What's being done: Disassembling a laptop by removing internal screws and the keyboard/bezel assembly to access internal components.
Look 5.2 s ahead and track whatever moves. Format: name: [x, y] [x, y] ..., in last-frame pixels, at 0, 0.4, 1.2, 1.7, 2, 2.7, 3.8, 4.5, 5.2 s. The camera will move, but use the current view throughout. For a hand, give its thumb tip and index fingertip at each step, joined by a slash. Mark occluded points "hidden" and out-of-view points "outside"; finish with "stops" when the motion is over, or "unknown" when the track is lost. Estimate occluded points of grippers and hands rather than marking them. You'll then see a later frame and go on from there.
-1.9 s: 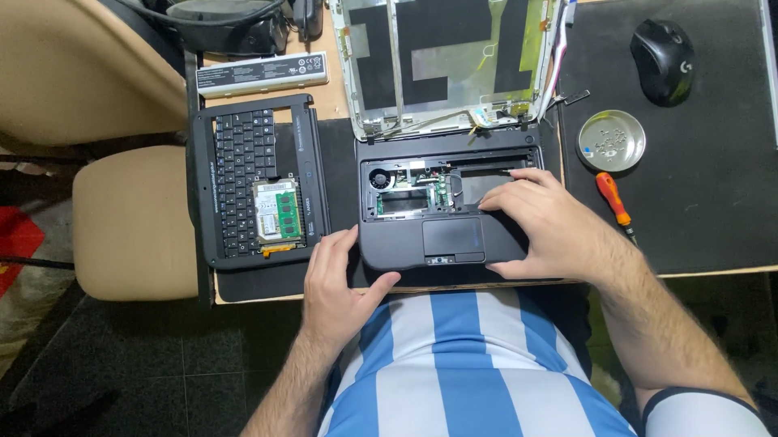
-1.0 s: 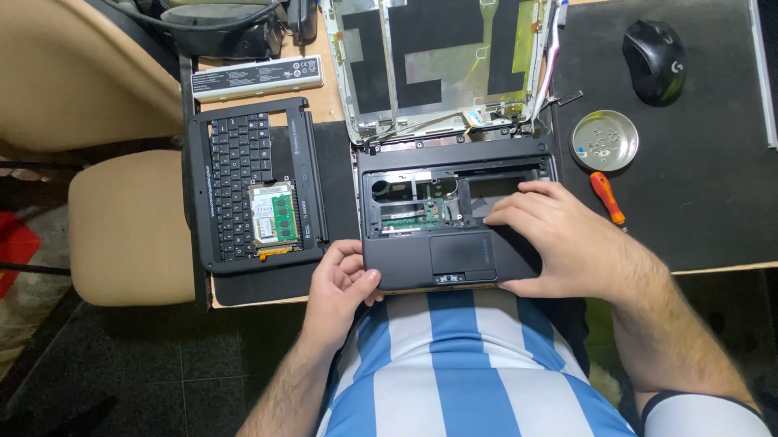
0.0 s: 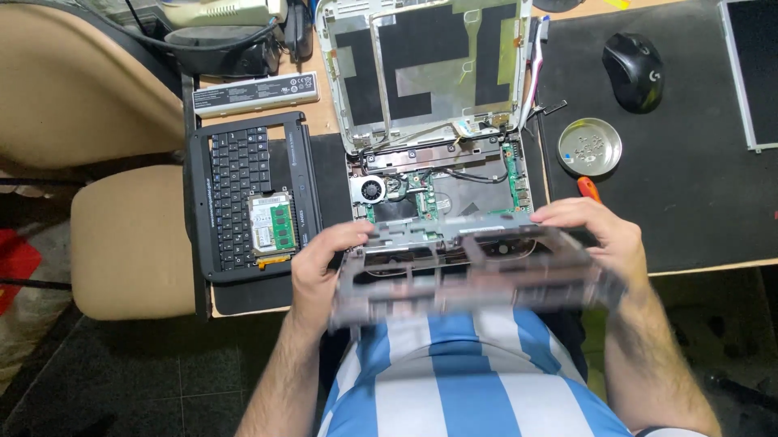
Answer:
black laptop palm rest cover: [468, 269] [462, 254] [388, 171] [235, 102] [235, 69] [248, 62] [252, 65] [229, 60] [229, 60]
left hand: [369, 259]/[366, 239] [368, 231]/[359, 236] [290, 228]/[276, 215] [151, 156]/[134, 141] [155, 125]/[138, 101] [166, 116]/[149, 92] [167, 132]/[143, 106] [378, 233]/[378, 215] [364, 249]/[380, 226]
right hand: [554, 249]/[541, 224] [533, 234]/[549, 226] [480, 193]/[494, 167] [280, 157]/[286, 103] [235, 134]/[249, 77] [246, 129]/[257, 69] [261, 214]/[243, 165] [523, 229]/[531, 227] [581, 206]/[604, 195]

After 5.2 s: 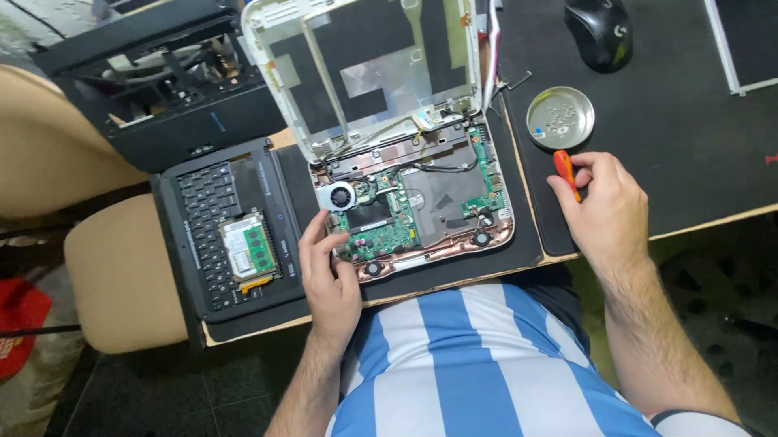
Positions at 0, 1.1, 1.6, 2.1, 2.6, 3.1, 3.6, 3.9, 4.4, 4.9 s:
orange-red screwdriver: [566, 174] [571, 161] [563, 181] [542, 211] [512, 214] [507, 214] [507, 212] [511, 211] stops
left hand: [337, 261]/[347, 237] [370, 242]/[372, 235] [414, 239]/[411, 230] [470, 220]/[475, 210] stops
right hand: [554, 181]/[575, 167] [570, 151]/[560, 143] [540, 181]/[562, 171] [527, 213]/[513, 207] [512, 208]/[518, 210] [508, 209]/[515, 210] stops

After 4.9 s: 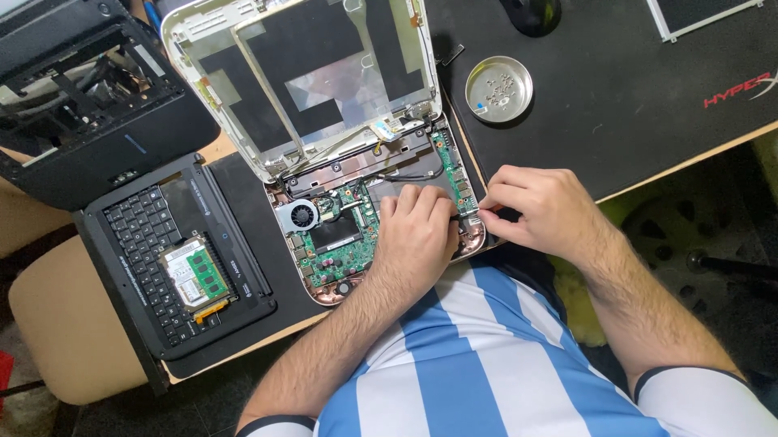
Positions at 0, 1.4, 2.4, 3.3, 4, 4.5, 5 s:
orange-red screwdriver: [489, 208] [483, 218] [386, 260] [386, 261] [418, 267] [414, 258] [410, 249]
thin black connector cable: [419, 250] [419, 250] [373, 268] [376, 269] [373, 274] [269, 313] [220, 259]
left hand: [446, 226]/[447, 218] [344, 241]/[344, 228] [362, 269]/[360, 268] [364, 271]/[361, 268] [349, 284]/[345, 279] [264, 322]/[263, 326] [238, 314]/[230, 317]
right hand: [478, 206]/[491, 210] [468, 222]/[471, 218] [382, 257]/[393, 257] [385, 259]/[390, 260] [417, 265]/[409, 260] [274, 276]/[295, 263] [251, 271]/[237, 273]

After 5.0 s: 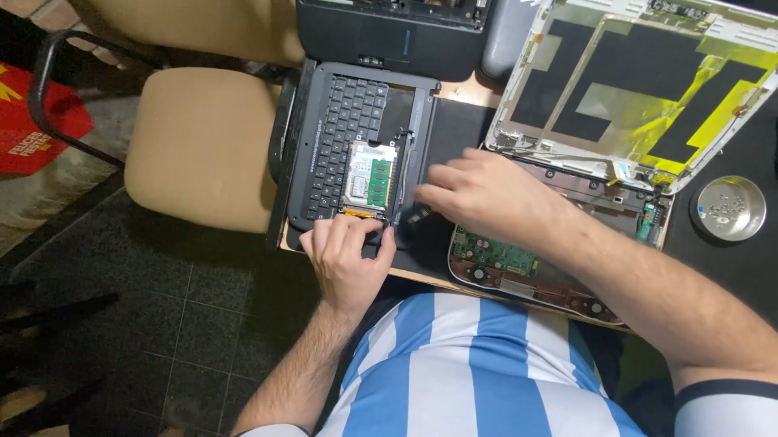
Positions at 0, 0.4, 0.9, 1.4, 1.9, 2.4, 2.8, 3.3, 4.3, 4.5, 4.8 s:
orange-red screwdriver: [583, 280] [586, 272] [619, 275] [569, 275] [560, 282] [562, 291] [559, 274] [561, 272] [579, 260] [673, 252] outside
left hand: [385, 229]/[380, 227] [418, 233]/[418, 232] [469, 252]/[464, 252] [467, 253]/[460, 255] [468, 252]/[461, 255] [469, 252]/[459, 255] [468, 252]/[459, 255] [468, 253]/[457, 256] [469, 253]/[460, 256] [472, 254]/[461, 256] [457, 242]/[467, 230]
right hand: [435, 204]/[429, 198] [575, 277]/[561, 262] [590, 275]/[626, 249] [543, 271]/[568, 255] [545, 291]/[546, 273] [540, 315]/[553, 279] [568, 277]/[547, 257] [580, 267]/[543, 250] [592, 266]/[565, 240] [717, 260]/[697, 235] outside

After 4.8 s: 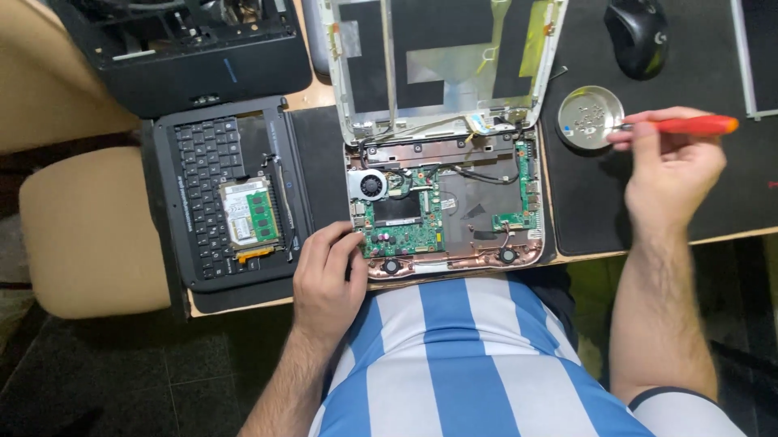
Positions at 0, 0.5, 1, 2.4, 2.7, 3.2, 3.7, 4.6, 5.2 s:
orange-red screwdriver: [687, 125] [621, 130] [397, 182] [432, 164] [446, 183] [444, 186] [418, 188] [416, 206] [437, 188]
left hand: [354, 247]/[358, 234] [356, 253]/[365, 239] [389, 251]/[373, 227] [397, 262]/[373, 221] [394, 226]/[381, 212] [404, 228]/[393, 212] [421, 250]/[396, 213] [406, 238]/[391, 217] [402, 235]/[394, 214]
right hand: [641, 113]/[645, 120] [576, 121]/[580, 124] [396, 191]/[387, 156] [410, 177]/[422, 161] [444, 187]/[434, 174] [431, 195]/[420, 184] [405, 201]/[407, 179] [411, 215]/[399, 197] [415, 198]/[419, 180]

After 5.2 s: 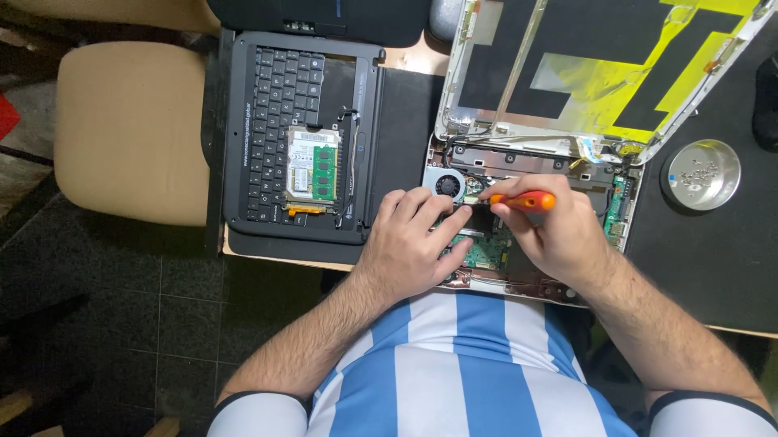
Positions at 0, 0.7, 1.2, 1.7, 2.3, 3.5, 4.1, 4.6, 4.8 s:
orange-red screwdriver: [525, 200] [518, 202] [549, 183] [561, 177] [557, 177] [556, 179] [581, 169] [571, 214] [563, 215]
left hand: [469, 238]/[466, 213] [468, 238]/[466, 212] [469, 239]/[466, 210] [475, 228]/[470, 210] [476, 202]/[473, 208] [475, 220]/[467, 211] [483, 206]/[476, 207] [506, 215]/[505, 205] [506, 218]/[506, 205]
right hand: [496, 204]/[510, 187] [494, 208]/[506, 187] [515, 188]/[536, 174] [527, 180]/[546, 167] [527, 183]/[547, 172] [527, 185]/[544, 171] [544, 176]/[563, 166] [537, 209]/[559, 200] [532, 208]/[551, 200]

